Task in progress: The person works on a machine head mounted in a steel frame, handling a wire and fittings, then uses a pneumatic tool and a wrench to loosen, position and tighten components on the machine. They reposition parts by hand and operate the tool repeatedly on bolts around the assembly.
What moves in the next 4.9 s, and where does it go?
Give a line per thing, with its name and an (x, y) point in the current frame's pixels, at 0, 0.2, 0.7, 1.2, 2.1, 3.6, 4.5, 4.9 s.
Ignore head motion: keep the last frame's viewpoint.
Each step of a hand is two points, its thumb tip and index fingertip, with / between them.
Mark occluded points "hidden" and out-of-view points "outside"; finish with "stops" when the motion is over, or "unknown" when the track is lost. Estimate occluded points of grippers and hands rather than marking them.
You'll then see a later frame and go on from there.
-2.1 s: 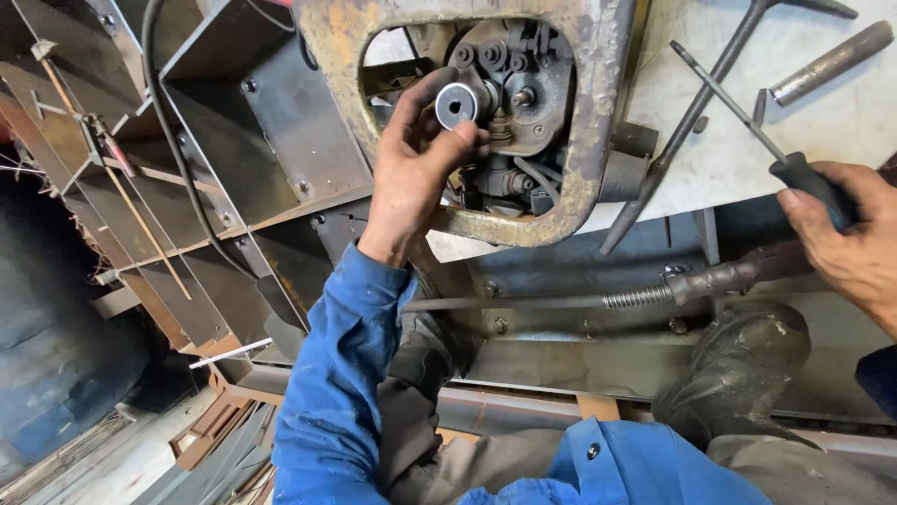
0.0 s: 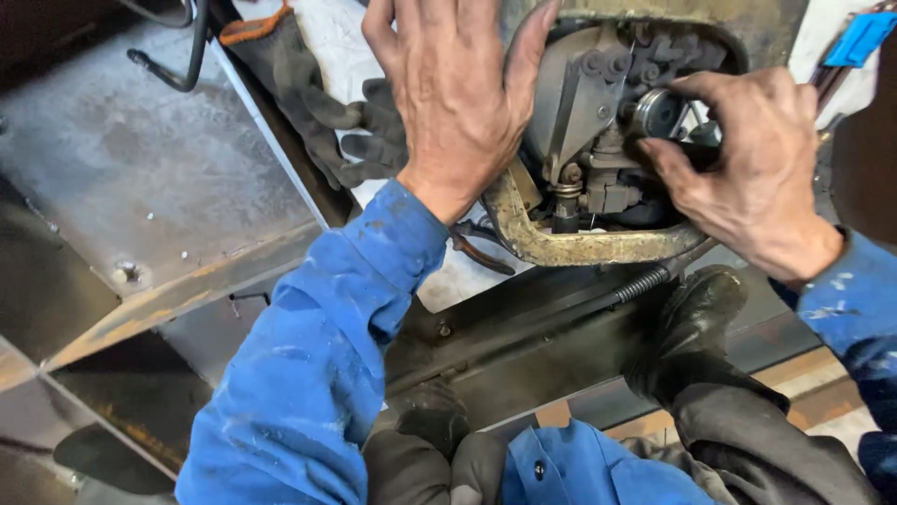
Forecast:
round silver drive roller: (656, 114) (648, 114) (625, 114) (637, 96) (702, 125) stops
steel chipping hammer: hidden hidden hidden hidden hidden (718, 171) (715, 182) (690, 181)
right hand: (648, 141)/(686, 94) (637, 148)/(668, 94) (620, 145)/(649, 100) (641, 123)/(667, 93) (745, 170)/(774, 151) (739, 293)/(756, 263) (731, 308)/(753, 285) (723, 304)/(748, 285)

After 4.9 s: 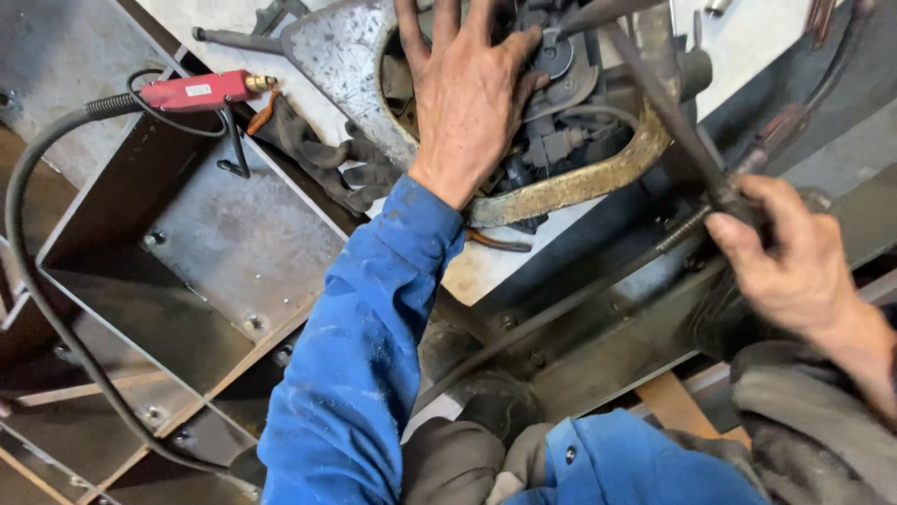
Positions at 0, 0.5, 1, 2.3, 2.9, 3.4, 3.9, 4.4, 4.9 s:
worn yellow steel-framed wire feeder: (519, 84) (519, 84) (519, 84) (519, 84) (550, 76) (541, 66) (546, 76) (554, 85) (500, 92)
steel chipping hammer: (666, 109) (717, 89) (675, 112) (664, 109) (739, 81) (798, 59) (767, 69) (732, 79) (695, 91)
black cylindrical tension knob: (517, 173) (517, 173) (517, 173) (517, 173) (517, 173) (517, 173) (517, 173) (517, 173) (502, 187)
left hand: (541, 77)/(532, 32) (540, 76)/(532, 30) (538, 74)/(527, 38) (544, 71)/(529, 41) (347, 41)/(319, 35) (344, 45)/(363, 52) (330, 30)/(374, 60) outside/(363, 3) outside
right hand: (722, 224)/(752, 198) (733, 224)/(762, 189) (714, 229)/(737, 200) (710, 228)/(735, 194) (873, 185)/(845, 210) (794, 135)/(827, 113) (750, 79)/(766, 49) (676, 134)/(676, 102) (554, 193)/(586, 204)

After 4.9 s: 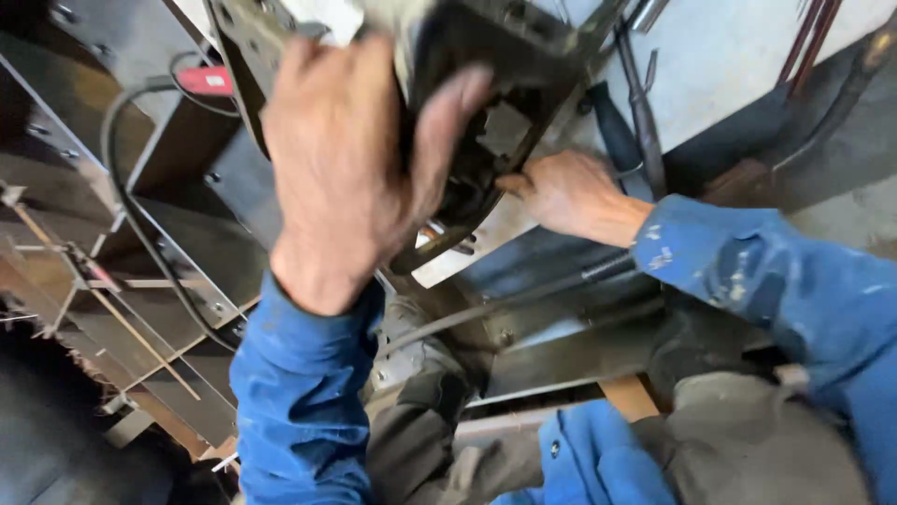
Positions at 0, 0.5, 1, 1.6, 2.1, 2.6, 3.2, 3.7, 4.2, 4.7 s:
worn yellow steel-framed wire feeder: (448, 91) (496, 83) (405, 134) (424, 122) (452, 108) (453, 110) (451, 115) (456, 114) (463, 108) (480, 100)
black cylindrical tension knob: (426, 192) (423, 201) (420, 210) (418, 211) (427, 216) (432, 213) (431, 220) (447, 205) (448, 201) (456, 194)
left hand: (464, 87)/(407, 65) (513, 141)/(461, 115) (419, 231)/(398, 214) (420, 229)/(408, 210) (436, 225)/(410, 215) (419, 227)/(430, 231) (432, 228)/(429, 223) (460, 208)/(434, 184) (462, 200)/(446, 183) (470, 191)/(450, 172)
right hand: (504, 187)/(541, 197) (507, 164)/(516, 152) (496, 180)/(486, 168) (488, 142)/(479, 109) (479, 191)/(479, 177) (485, 175)/(487, 181) (490, 180)/(489, 187) (486, 180)/(482, 180) (491, 176)/(489, 175) (502, 171)/(495, 162)

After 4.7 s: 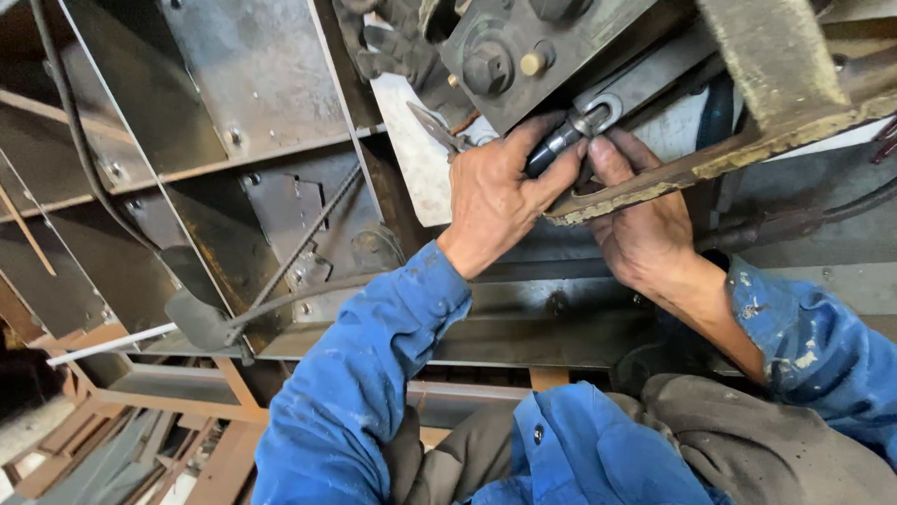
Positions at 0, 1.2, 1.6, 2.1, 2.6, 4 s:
left hand: (578, 153)/(559, 121) (564, 165)/(558, 101) (565, 161)/(556, 115) (564, 162)/(562, 109) (565, 159)/(561, 114) (579, 159)/(557, 113)
right hand: (606, 147)/(594, 134) (606, 144)/(587, 138) (608, 137)/(595, 148) (609, 136)/(604, 168) stops

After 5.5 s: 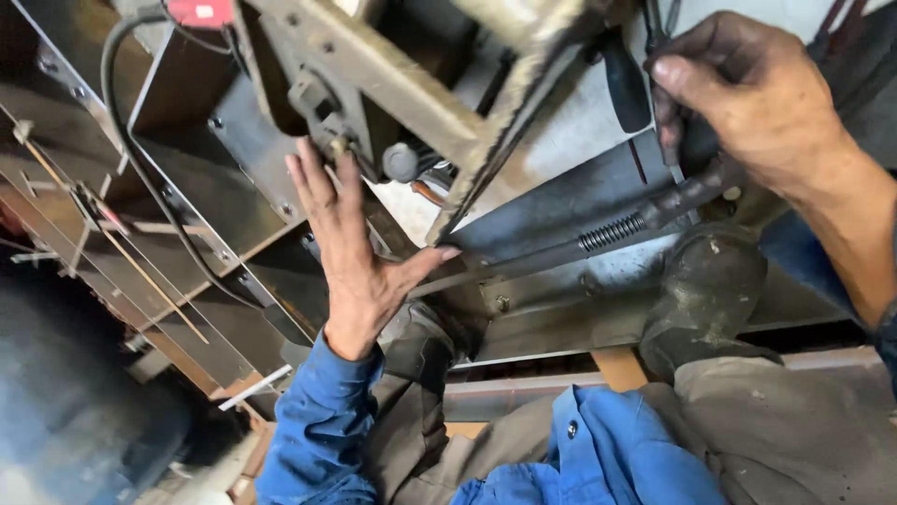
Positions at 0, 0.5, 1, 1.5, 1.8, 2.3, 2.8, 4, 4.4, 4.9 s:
worn yellow steel-framed wire feeder: (421, 77) (416, 78) (411, 84) (410, 81) (416, 80) (420, 81) (472, 82) stops
orange-and-black needle-nose pliers: (429, 189) (429, 189) (429, 189) (429, 189) (429, 189) (429, 189) (429, 189) (429, 189) (408, 183) (483, 252)
left hand: (458, 250)/(334, 157) (457, 258)/(332, 158) (457, 256)/(335, 156) (458, 256)/(331, 158) (458, 254)/(324, 160) (459, 257)/(308, 164) (359, 212)/(340, 190) (385, 251)/(397, 242) (369, 257)/(380, 241) (365, 256)/(376, 243)
right hand: (664, 70)/(662, 74) (673, 61)/(666, 79) (638, 81)/(636, 89) (624, 90)/(623, 92) (616, 94)/(614, 89) (622, 92)/(621, 80) (667, 60)/(669, 54) (510, 249)/(505, 221) (440, 213)/(406, 164) (494, 274)/(502, 254)

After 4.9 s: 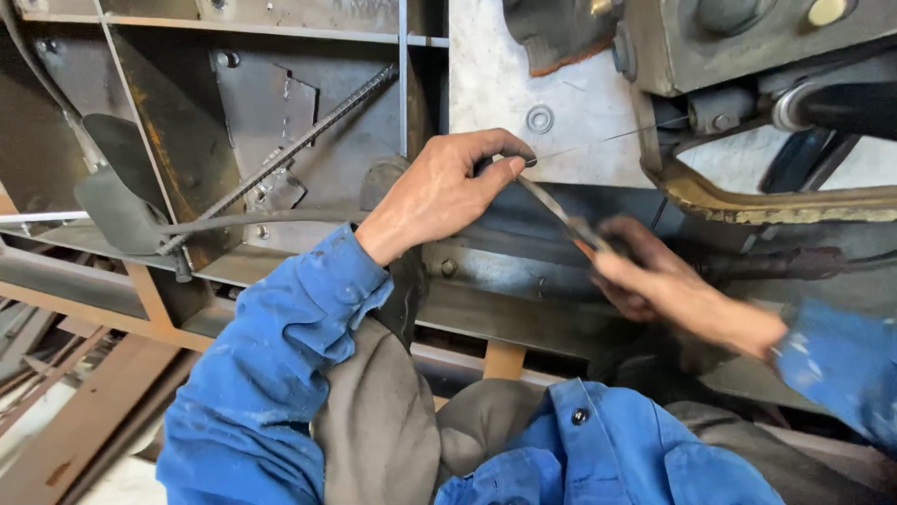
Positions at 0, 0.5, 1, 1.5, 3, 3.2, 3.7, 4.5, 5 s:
worn yellow steel-framed wire feeder: (771, 77) (771, 77) (771, 77) (771, 77) (771, 77) (771, 77) (783, 56) (805, 17) (795, 22)
orange-and-black needle-nose pliers: (577, 231) (626, 235) (613, 187) (611, 175) (607, 20) stops
red welding torch connector with cable: hidden hidden hidden hidden hidden hidden outside (517, 133) (507, 127)
thin welding wire: (600, 140) (595, 144) (597, 146) (597, 145) (713, 48) stops
right hand: (605, 265)/(595, 245) (623, 286)/(617, 271) (603, 248)/(598, 242) (595, 233)/(599, 236) (642, 223)/(675, 186) (709, 233)/(750, 197) unknown

